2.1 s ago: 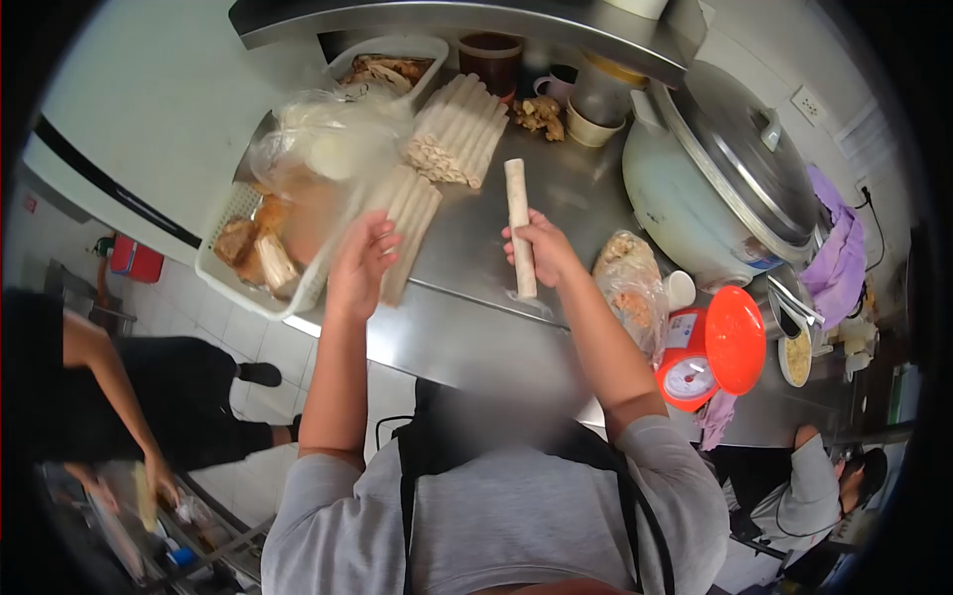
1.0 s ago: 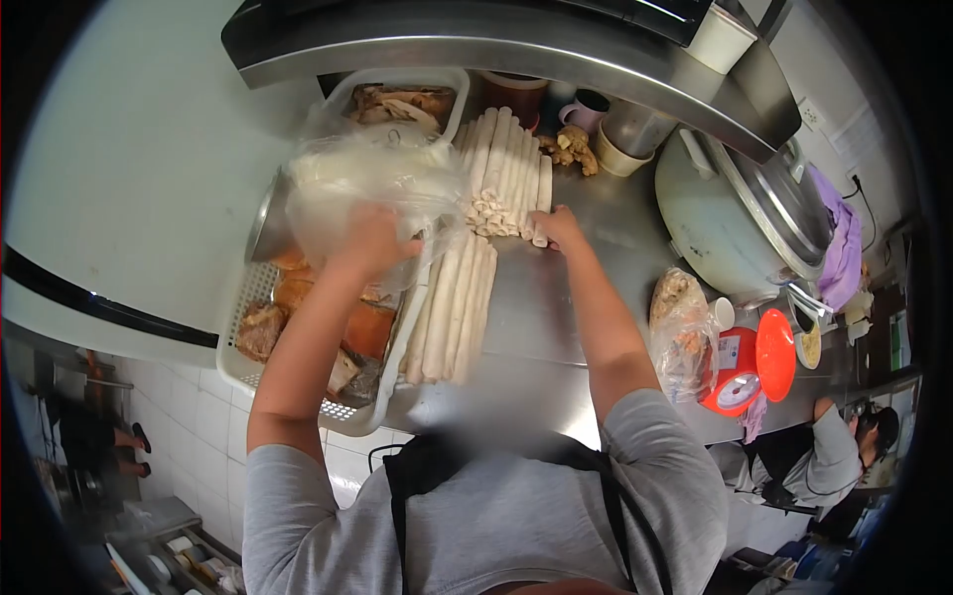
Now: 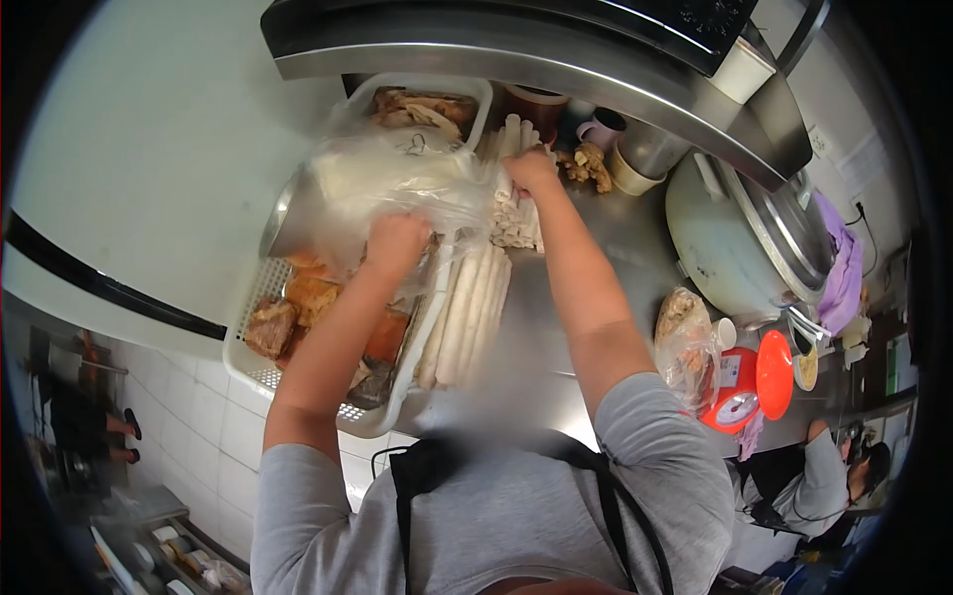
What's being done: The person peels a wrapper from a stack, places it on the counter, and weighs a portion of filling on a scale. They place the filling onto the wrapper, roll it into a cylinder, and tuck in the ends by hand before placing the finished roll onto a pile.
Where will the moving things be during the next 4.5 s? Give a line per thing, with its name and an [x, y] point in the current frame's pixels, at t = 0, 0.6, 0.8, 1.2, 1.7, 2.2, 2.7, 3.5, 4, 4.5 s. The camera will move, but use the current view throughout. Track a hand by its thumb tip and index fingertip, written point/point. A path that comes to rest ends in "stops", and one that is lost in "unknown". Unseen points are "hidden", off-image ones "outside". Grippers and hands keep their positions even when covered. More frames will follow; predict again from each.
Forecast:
round white wrapper: hidden [393, 214] [374, 245] [377, 347] [469, 356] [611, 352] [705, 369] [619, 365] [572, 363] [575, 347]
clear plastic bag of wrappers: [398, 186] [383, 199] [378, 212] [384, 233] [384, 233] [384, 233] [398, 210] stops
left hand: [428, 229]/[415, 234] [386, 192]/[391, 185] [392, 243]/[387, 228] [392, 274]/[400, 278] [511, 298]/[515, 307] [473, 159]/[483, 167] [360, 144]/[349, 158] [669, 347]/[663, 351] [511, 344]/[513, 343] [533, 343]/[530, 336]
right hand: [505, 157]/[527, 154] [430, 270]/[443, 213] [428, 279]/[461, 187] [457, 328]/[453, 295] [568, 333]/[563, 315] [726, 319]/[714, 307] [746, 309]/[740, 298] [654, 395]/[646, 379] [642, 331]/[644, 314] [629, 361]/[631, 358]

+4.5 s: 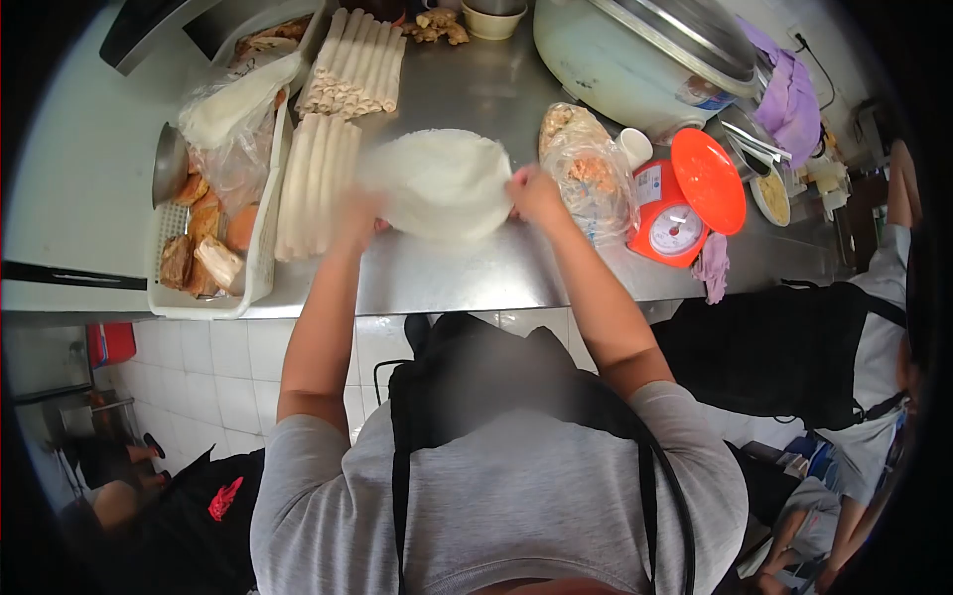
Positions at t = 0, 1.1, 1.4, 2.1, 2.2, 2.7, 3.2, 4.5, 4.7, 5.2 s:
round white wrapper: [436, 184] [452, 222] stops
portion of pink meat filling: hidden hidden hidden [585, 179] [587, 194] [722, 166] [709, 177] [713, 188] stops
left hand: [380, 189]/[381, 186] [441, 218]/[428, 199] [392, 237]/[385, 222] [397, 246]/[398, 238] stops
right hand: [506, 187]/[512, 185] [562, 170]/[567, 167] [569, 176]/[582, 166] [582, 195]/[594, 178] [582, 207]/[590, 190] [710, 166]/[723, 162] [704, 177]/[722, 165] [731, 208]/[736, 209] [755, 210]/[754, 211] [702, 201]/[700, 195]

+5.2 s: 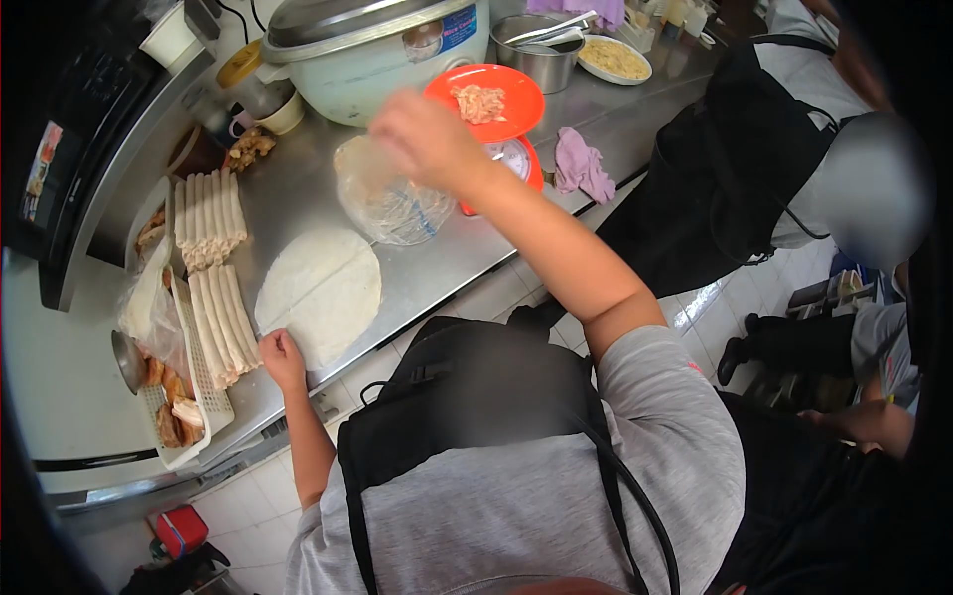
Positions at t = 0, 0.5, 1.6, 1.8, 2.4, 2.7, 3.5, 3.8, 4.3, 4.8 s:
portion of pink meat filling: [478, 103] [478, 103] [478, 103] [458, 99] [479, 97] [380, 104] [314, 299] stops
left hand: [283, 335]/[282, 333] [282, 335]/[282, 333] [289, 332]/[285, 332] [288, 333]/[284, 332] [280, 339]/[281, 338] [270, 348]/[270, 344] [317, 310]/[301, 284] [314, 311]/[302, 284] [314, 311]/[306, 289] [306, 314]/[297, 295]
right hand: [382, 139]/[378, 136] [497, 48]/[502, 45] [503, 72]/[507, 72] [446, 88]/[463, 83] [467, 100]/[479, 95] [370, 93]/[371, 97] [311, 303]/[312, 291] [322, 314]/[312, 288] [326, 312]/[314, 292] [313, 305]/[306, 286]

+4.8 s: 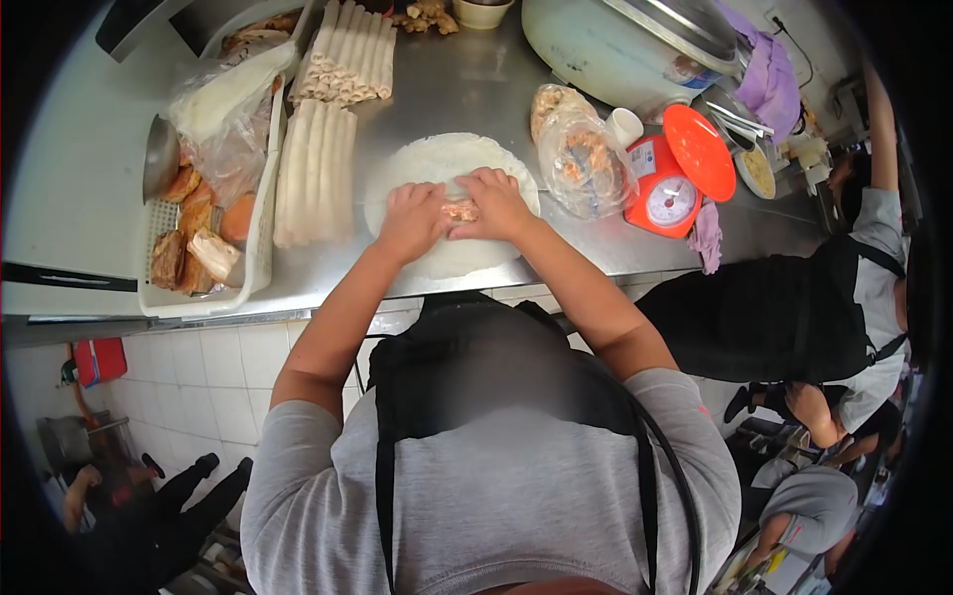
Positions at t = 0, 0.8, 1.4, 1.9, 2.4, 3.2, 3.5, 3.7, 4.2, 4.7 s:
portion of pink meat filling: [459, 211] [462, 208] [469, 205] [473, 205] [475, 205] [489, 203] stops
left hand: [441, 217]/[445, 193] [456, 212]/[461, 185] [461, 218]/[462, 196] [475, 213]/[475, 193] [469, 212]/[471, 197] [486, 212]/[486, 193] [485, 211]/[485, 193] [481, 213]/[480, 200] [505, 208]/[505, 194] [510, 208]/[502, 198]
right hand: [455, 213]/[458, 190] [468, 218]/[473, 201] [473, 220]/[474, 194] [484, 212]/[487, 198] [476, 219]/[476, 199] [496, 216]/[492, 195] [495, 217]/[491, 194] [497, 216]/[493, 195] [509, 205]/[508, 195] [509, 211]/[508, 195]

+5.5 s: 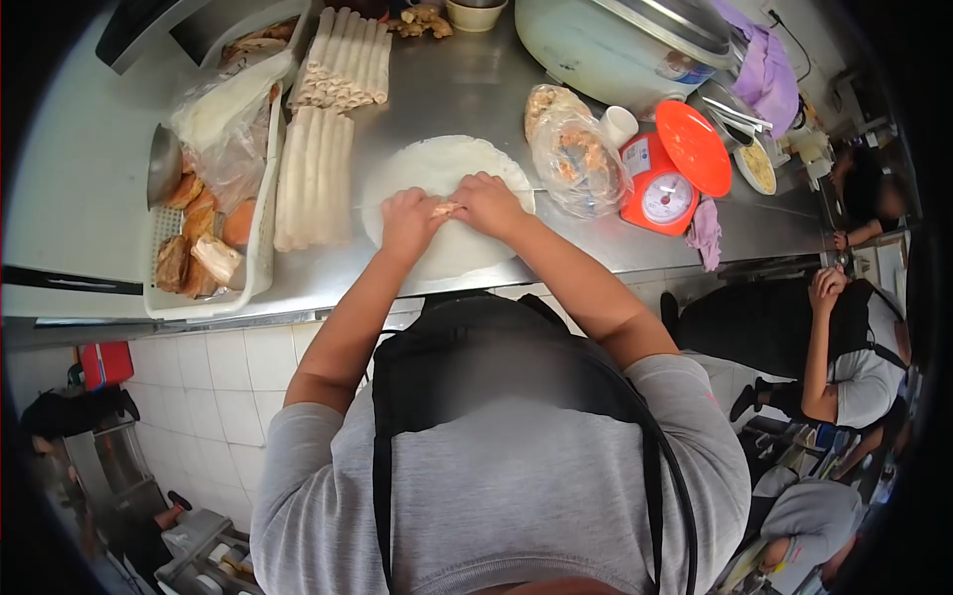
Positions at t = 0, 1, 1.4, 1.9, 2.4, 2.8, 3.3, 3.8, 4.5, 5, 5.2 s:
portion of pink meat filling: [445, 208] [430, 212] [426, 216] [421, 215] [420, 212] [419, 214] [424, 213] [450, 209] [452, 208] [449, 208] [458, 207]
left hand: [443, 221]/[440, 200] [428, 224]/[428, 206] [422, 222]/[423, 203] [417, 221]/[417, 206] [413, 227]/[414, 204] [406, 225]/[408, 206] [401, 228]/[400, 208] [397, 248]/[389, 219] [389, 255]/[385, 225] [385, 248]/[373, 216] [387, 236]/[374, 203]
right hand: [457, 223]/[450, 201] [437, 223]/[434, 207] [431, 217]/[428, 207] [429, 215]/[430, 206] [424, 221]/[423, 209] [419, 220]/[422, 210] [412, 224]/[413, 212] [404, 230]/[404, 212] [393, 230]/[391, 215] [399, 221]/[400, 208] [397, 227]/[396, 215]

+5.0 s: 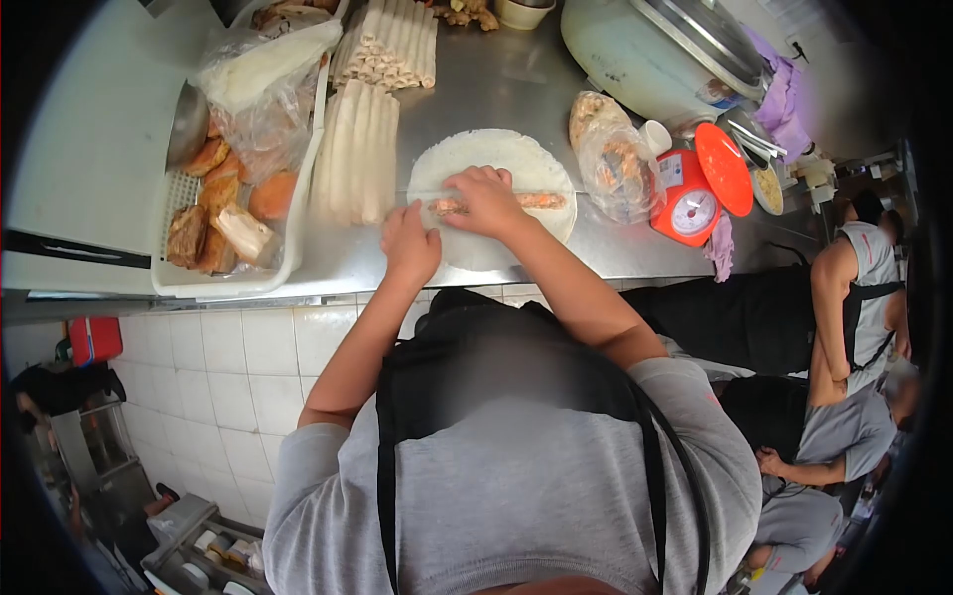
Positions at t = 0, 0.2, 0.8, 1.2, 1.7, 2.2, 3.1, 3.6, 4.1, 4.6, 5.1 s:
round white wrapper: [491, 189] [491, 189] [491, 189] [491, 189] [491, 189] [491, 189] [497, 192] [495, 200] [500, 209] stops
portion of pink meat filling: [506, 201] [511, 201] [507, 202] [541, 198] [529, 200] [508, 201] [511, 202] [509, 219] [503, 229] [497, 238] [488, 238]
left hand: [431, 234]/[419, 201] [436, 222]/[426, 188] [486, 213]/[490, 189] [530, 203]/[528, 198] [506, 208]/[503, 194] [458, 214]/[454, 198] [478, 256]/[481, 247] [476, 258]/[472, 246] [478, 223]/[468, 218] [476, 218]/[457, 211] [470, 219]/[454, 205]
right hand: [450, 208]/[451, 195] [444, 214]/[444, 202] [504, 210]/[511, 205] [546, 206]/[550, 201] [564, 207]/[563, 193] [559, 209]/[558, 192] [539, 265]/[537, 234] [552, 253]/[547, 248] [554, 227]/[556, 219] [523, 244]/[524, 234] [502, 250]/[504, 237]

